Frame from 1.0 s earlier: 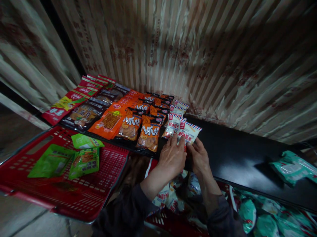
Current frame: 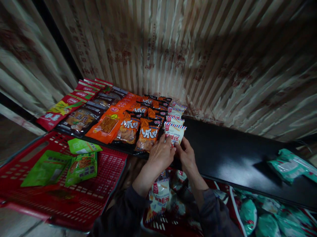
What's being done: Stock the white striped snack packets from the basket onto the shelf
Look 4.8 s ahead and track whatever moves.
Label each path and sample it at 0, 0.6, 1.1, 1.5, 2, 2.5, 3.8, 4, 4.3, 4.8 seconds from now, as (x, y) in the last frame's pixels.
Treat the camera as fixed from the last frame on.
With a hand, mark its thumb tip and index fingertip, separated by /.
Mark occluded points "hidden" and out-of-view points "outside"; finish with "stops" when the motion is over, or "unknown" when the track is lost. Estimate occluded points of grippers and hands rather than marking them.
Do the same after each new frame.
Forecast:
left hand: (173, 148)/(170, 136) (172, 147)/(170, 137) (172, 148)/(169, 136) (172, 147)/(169, 136) (170, 145)/(169, 136) (170, 144)/(170, 137) (183, 153)/(180, 149) (192, 168)/(190, 169) (191, 191)/(192, 190) (189, 189)/(196, 178)
right hand: (175, 142)/(177, 135) (175, 143)/(179, 137) (174, 141)/(178, 135) (175, 141)/(178, 135) (177, 145)/(180, 138) (177, 149)/(180, 141) (184, 148)/(186, 140) (194, 158)/(195, 150) (197, 180)/(191, 178) (201, 197)/(200, 183)

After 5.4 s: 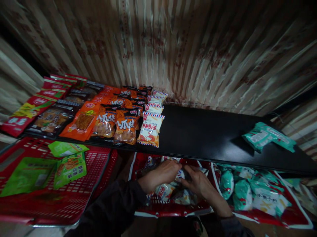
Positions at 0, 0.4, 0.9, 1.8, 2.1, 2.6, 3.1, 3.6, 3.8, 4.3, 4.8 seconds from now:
white striped snack packet: (180, 175) (185, 175) (183, 162) (195, 161) (193, 159) (193, 154) (190, 141) (188, 137) stops
left hand: (175, 171)/(179, 172) (181, 162)/(184, 165) (186, 148)/(184, 151) (198, 161)/(194, 158) (195, 156)/(192, 155) (193, 150)/(191, 149) (191, 149)/(187, 140) (191, 148)/(185, 135) (191, 147)/(186, 137) (189, 144)/(185, 138) (189, 146)/(184, 139)
right hand: (183, 178)/(181, 171) (184, 174)/(182, 164) (194, 159)/(195, 162) (210, 145)/(211, 148) (214, 143)/(212, 139) (214, 141)/(214, 143) (213, 139)/(208, 134) (195, 144)/(192, 133) stops

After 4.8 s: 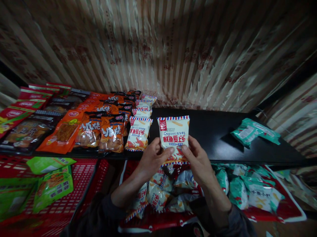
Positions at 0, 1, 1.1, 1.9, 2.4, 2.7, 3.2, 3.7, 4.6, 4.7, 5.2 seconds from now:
white striped snack packet: (174, 140) (180, 134) (179, 132) (171, 134) (171, 131) (170, 130) (174, 130) (175, 141) (166, 140) (166, 139) (171, 138)
left hand: (176, 150)/(172, 143) (172, 147)/(171, 143) (171, 145)/(170, 141) (170, 144)/(168, 139) (171, 144)/(168, 138) (169, 143)/(164, 136) (165, 143)/(157, 127) (166, 140)/(167, 131) (165, 139)/(164, 130) (165, 139)/(165, 131) (173, 146)/(170, 137)
right hand: (182, 145)/(181, 136) (188, 140)/(187, 134) (183, 144)/(185, 133) (179, 150)/(181, 136) (182, 148)/(183, 138) (180, 148)/(182, 143) (184, 149)/(186, 148) (175, 160)/(168, 159) (179, 151)/(182, 140) (178, 150)/(178, 140) (180, 147)/(181, 138)

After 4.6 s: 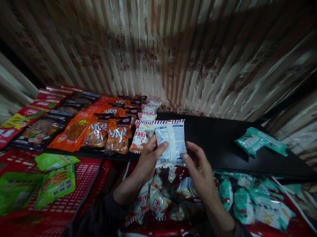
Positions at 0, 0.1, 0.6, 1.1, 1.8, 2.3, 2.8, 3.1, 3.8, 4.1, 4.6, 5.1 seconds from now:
white striped snack packet: (170, 143) (171, 142) (175, 141) (184, 151) (190, 147) (185, 139) (188, 138) (188, 139) (182, 139) (181, 137) (192, 139) (197, 140)
left hand: (170, 142)/(169, 134) (170, 142)/(169, 134) (177, 149)/(175, 141) (183, 160)/(181, 146) (186, 158)/(183, 154) (183, 153)/(180, 153) (182, 153)/(180, 152) (178, 148)/(175, 143) (177, 149)/(173, 142) (176, 153)/(174, 140) (182, 167)/(194, 154) (186, 177)/(198, 167)
right hand: (183, 154)/(186, 145) (182, 154)/(182, 144) (184, 151)/(185, 142) (197, 145)/(191, 140) (206, 141)/(203, 141) (192, 147)/(195, 136) (194, 147)/(199, 136) (194, 146)/(198, 136) (187, 150)/(198, 139) (189, 149)/(189, 140) (194, 147)/(193, 139) (204, 142)/(196, 140)

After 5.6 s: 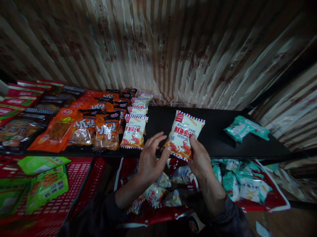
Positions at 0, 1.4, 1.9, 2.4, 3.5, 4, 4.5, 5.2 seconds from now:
white striped snack packet: (184, 135) (167, 136) (169, 140) (170, 137) (167, 114) (162, 106) (159, 106) (158, 105)
left hand: (168, 148)/(167, 138) (163, 137)/(163, 134) (165, 140)/(164, 137) (167, 147)/(161, 133) (166, 119)/(163, 113) (159, 111)/(160, 108) (157, 112)/(158, 110) (157, 111)/(157, 108)
right hand: (190, 134)/(183, 135) (172, 146)/(173, 134) (175, 142)/(173, 138) (175, 141)/(178, 133) (169, 116)/(174, 111) (164, 109)/(168, 104) (161, 109)/(164, 103) (160, 108)/(164, 105)

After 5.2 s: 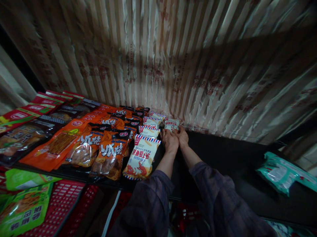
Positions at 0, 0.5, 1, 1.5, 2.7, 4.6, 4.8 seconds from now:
white striped snack packet: hidden hidden hidden hidden (170, 214) (204, 189) (203, 191)
left hand: (170, 133)/(169, 129) (171, 132)/(169, 128) (171, 132)/(170, 128) (175, 138)/(178, 134) (162, 211)/(164, 199) (172, 172)/(176, 166) (177, 167)/(179, 164)
right hand: (173, 130)/(177, 126) (172, 130)/(176, 127) (172, 130)/(177, 127) (178, 135)/(180, 129) (173, 226)/(166, 209) (215, 233)/(211, 187) (206, 208)/(195, 177)

